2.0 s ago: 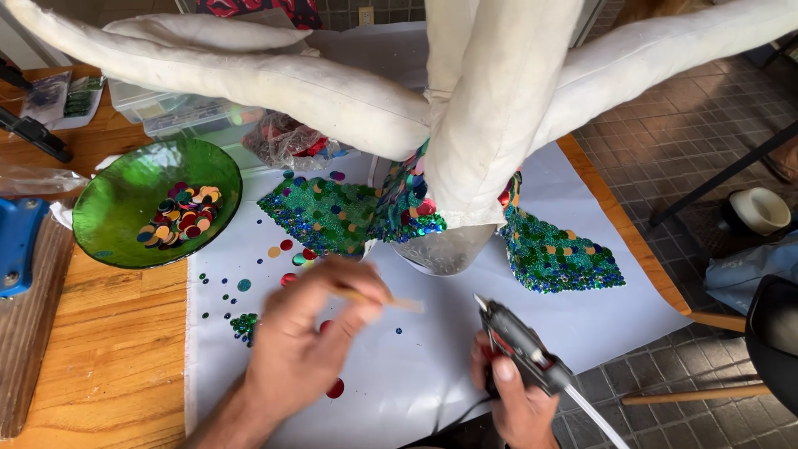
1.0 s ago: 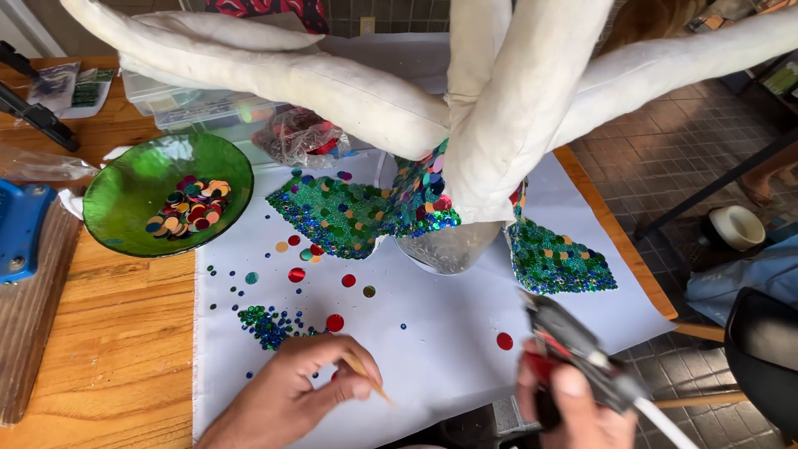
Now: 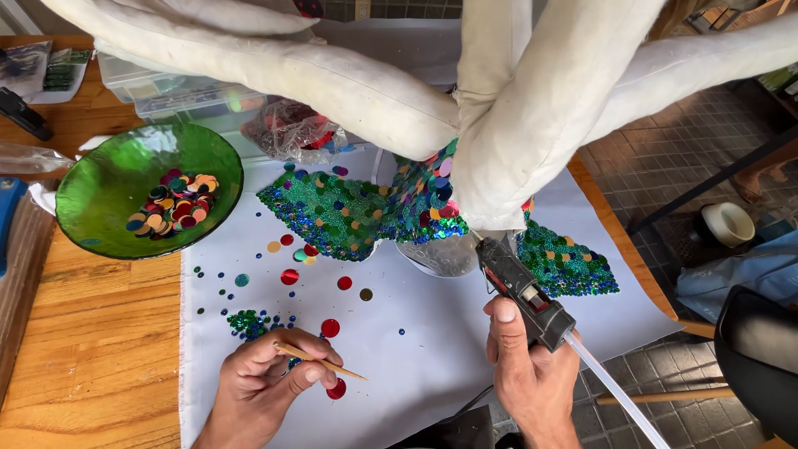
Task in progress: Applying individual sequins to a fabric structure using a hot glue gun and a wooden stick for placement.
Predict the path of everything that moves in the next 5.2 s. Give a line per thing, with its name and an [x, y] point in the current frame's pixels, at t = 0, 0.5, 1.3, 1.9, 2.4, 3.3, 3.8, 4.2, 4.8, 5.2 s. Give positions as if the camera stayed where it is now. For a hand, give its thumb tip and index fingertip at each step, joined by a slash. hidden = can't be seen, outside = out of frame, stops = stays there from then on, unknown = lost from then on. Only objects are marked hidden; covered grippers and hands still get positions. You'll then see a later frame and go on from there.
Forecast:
black hot glue gun: [524, 292] [520, 300] [482, 322] stops
thin wooden stick: [320, 362] [312, 355] [389, 321] [385, 311] [261, 302] [246, 311] [247, 303] [423, 274] [393, 298] [397, 293]
small green sequin: hidden hidden hidden hidden hidden hidden [288, 305] [411, 312] stops
left hand: [322, 369]/[324, 357] [311, 364]/[314, 347] [392, 324]/[392, 320] [391, 317]/[391, 313] [264, 304]/[270, 307] [247, 313]/[251, 310] [251, 306]/[256, 301] [417, 273]/[429, 268] [391, 300]/[392, 298] [398, 299]/[396, 292]
right hand: [506, 304]/[485, 316] [503, 312]/[483, 322] [475, 331]/[454, 343] stops

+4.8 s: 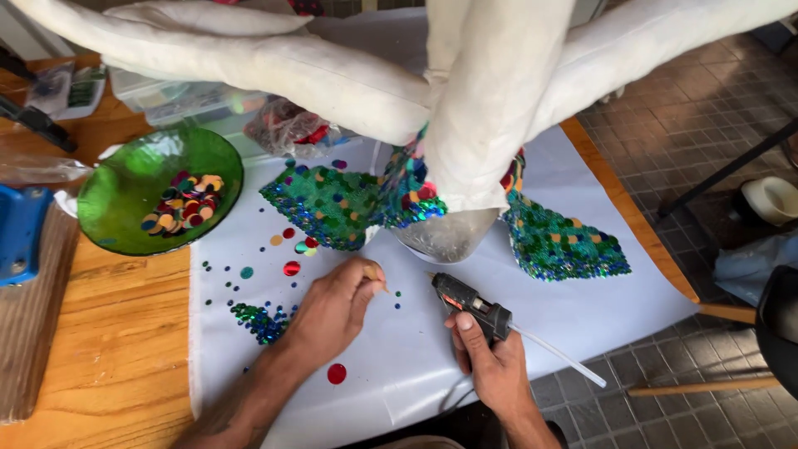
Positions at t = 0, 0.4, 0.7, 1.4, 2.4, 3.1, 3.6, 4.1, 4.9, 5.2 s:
black hot glue gun: [473, 306] [472, 303] [477, 305] [543, 262] [536, 251] [530, 254] [524, 274] [537, 254] [513, 238] [519, 238]
thin wooden stick: [380, 282] [388, 278] [388, 283] [395, 235] [422, 222] [401, 226] [376, 243] [313, 328] [301, 328] [302, 328]
small green sequin: [398, 293] [398, 293] [395, 292] [438, 228] [448, 208] stops
left hand: [377, 284]/[380, 283] [388, 284]/[387, 278] [386, 284]/[383, 289] [396, 234]/[403, 236] [416, 213]/[426, 223] [387, 214]/[405, 227] [361, 238]/[381, 248] [314, 331]/[321, 327] [302, 331]/[306, 325] [303, 330]/[305, 325]
right hand: [463, 316]/[448, 329] [462, 315]/[448, 329] [464, 319]/[449, 326] [500, 294]/[497, 275] [491, 287]/[488, 266] [483, 293]/[482, 273] [481, 293]/[470, 275] [532, 268]/[504, 284] [504, 250]/[495, 289] [509, 251]/[495, 286]

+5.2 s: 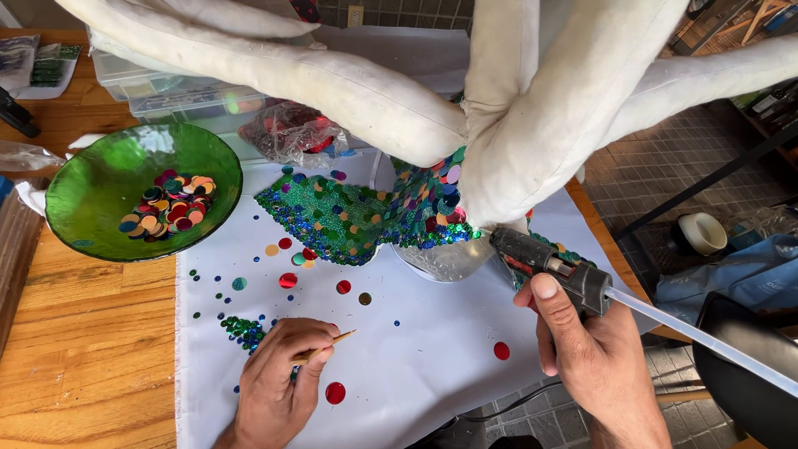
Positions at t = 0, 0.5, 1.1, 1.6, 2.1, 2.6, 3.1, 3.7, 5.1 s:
black hot glue gun: [550, 267] [528, 348] [481, 322] [516, 334] [583, 295] [572, 286] [571, 287] [450, 320] [546, 267]
thin wooden stick: [323, 347] [348, 327] [389, 316] [394, 313] [470, 255] [473, 252] [470, 254] [305, 326] [264, 337]
small blue sequin: [397, 323] [397, 323] [398, 324] [419, 307] [497, 241] [500, 240] [506, 242] hidden hidden
left hand: [324, 349]/[327, 343] [349, 329]/[359, 321] [392, 321]/[389, 316] [391, 314]/[397, 304] [472, 252]/[479, 248] [467, 242]/[479, 248] [462, 246]/[476, 250] [308, 334]/[312, 317] [265, 342]/[266, 329]
right hand: [544, 279]/[521, 311] [505, 367]/[482, 346] [464, 333]/[448, 339] [494, 341]/[473, 337] [548, 320]/[534, 308] [534, 313]/[525, 301] [532, 314]/[523, 302] [439, 341]/[419, 332] [544, 278]/[515, 268]

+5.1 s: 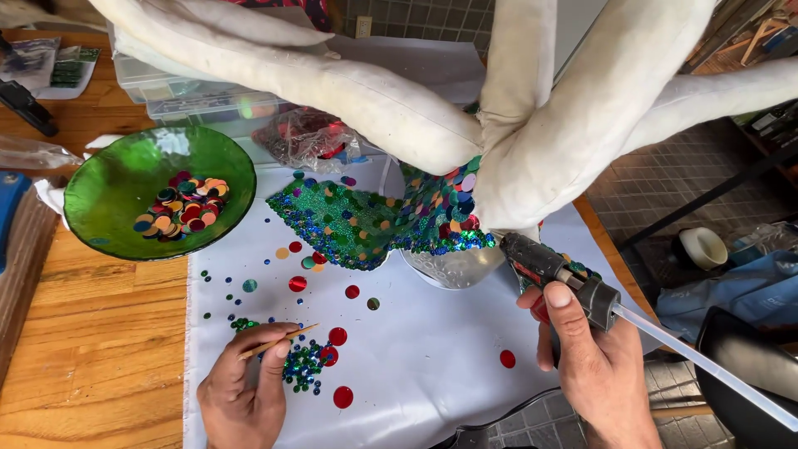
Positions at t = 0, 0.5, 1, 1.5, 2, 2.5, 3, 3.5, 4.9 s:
black hot glue gun: [559, 277] [550, 274] [567, 285] [437, 346] [432, 342] [441, 342] [563, 346] [576, 298] [520, 366]
thin wooden stick: [278, 340] [275, 342] [274, 342] [301, 331] [277, 326] [281, 329] [346, 306] [474, 248] [357, 304]
small shiny blue sequin: hidden hidden hidden hidden [301, 328] [304, 328] [384, 292] [502, 240] [500, 243]
left hand: [279, 345]/[280, 332] [277, 345]/[275, 333] [276, 346]/[276, 334] [297, 336]/[305, 327] [278, 331]/[282, 325] [281, 333]/[285, 325] [345, 310]/[352, 296] [478, 247]/[484, 242] [360, 304]/[363, 296]
right hand: [557, 288]/[527, 277] [548, 278]/[524, 318] [563, 294]/[530, 314] [435, 353]/[414, 371] [429, 352]/[410, 369] [438, 355]/[416, 364] [494, 359]/[517, 344] [501, 323]/[524, 302] [499, 395]/[475, 359]

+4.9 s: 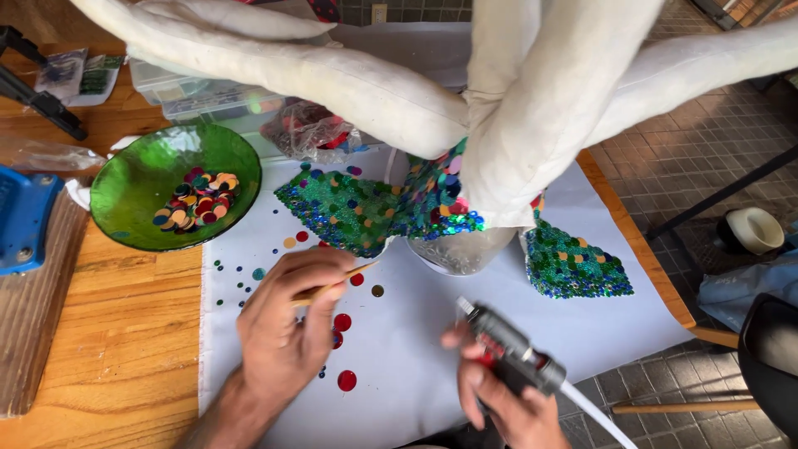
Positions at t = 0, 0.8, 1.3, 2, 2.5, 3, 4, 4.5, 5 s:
black hot glue gun: [512, 348] [425, 344] [471, 319] [554, 275] [550, 272] [545, 286] [466, 324] [468, 324] [581, 309]
thin wooden stick: [333, 283] [260, 327] [263, 321] [266, 321] [266, 321] [266, 323] [308, 334] [300, 331] [390, 273]
small blue-green sequin: hidden hidden hidden hidden hidden hidden [331, 345] [327, 341] [368, 329]
left hand: [336, 283]/[339, 276] [264, 328]/[263, 318] [265, 324]/[267, 315] [267, 325]/[268, 316] [267, 324]/[270, 315] [268, 326]/[269, 317] [305, 333]/[314, 329] [299, 332]/[308, 328] [389, 271]/[396, 269]
right hand: [489, 376]/[467, 341] [416, 369]/[425, 382] [651, 383]/[634, 362] [546, 290]/[514, 297] [541, 285]/[513, 301] [533, 300]/[511, 319] [457, 336]/[440, 346] [458, 336]/[440, 340] [518, 340]/[525, 326]

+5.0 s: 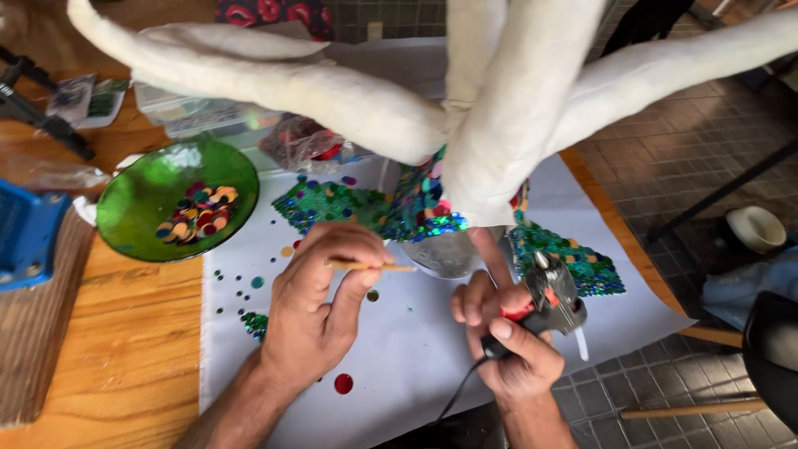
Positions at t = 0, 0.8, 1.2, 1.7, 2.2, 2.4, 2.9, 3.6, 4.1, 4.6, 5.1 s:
black hot glue gun: [552, 297] [510, 312] [509, 312] [522, 292] [536, 285] [540, 283] [544, 276] [543, 273] stops
thin wooden stick: [370, 266] [404, 299] [407, 302] [398, 284] [425, 239] [444, 221] [450, 215] [453, 229] [445, 253] [448, 248] [448, 245]
small blue-green sequin: [361, 329] [417, 312] [417, 311] [428, 282] [463, 238] [482, 221] stops
left hand: [369, 264]/[376, 262] [405, 305]/[405, 300] [406, 309]/[408, 306] [399, 288]/[403, 286] [422, 237]/[429, 235] [440, 219]/[449, 222] [446, 210]/[455, 215] [440, 215]/[457, 221] [435, 227]/[455, 241] [431, 224]/[457, 236] [440, 224]/[457, 235]
right hand: [496, 329]/[502, 315] [470, 331]/[471, 327] [469, 332]/[471, 328] [476, 322]/[474, 316] [484, 318]/[482, 310] [487, 317]/[485, 310] [489, 311]/[489, 305] [487, 309]/[489, 298] [488, 309]/[489, 299] [486, 308]/[492, 290] [485, 306]/[490, 296]

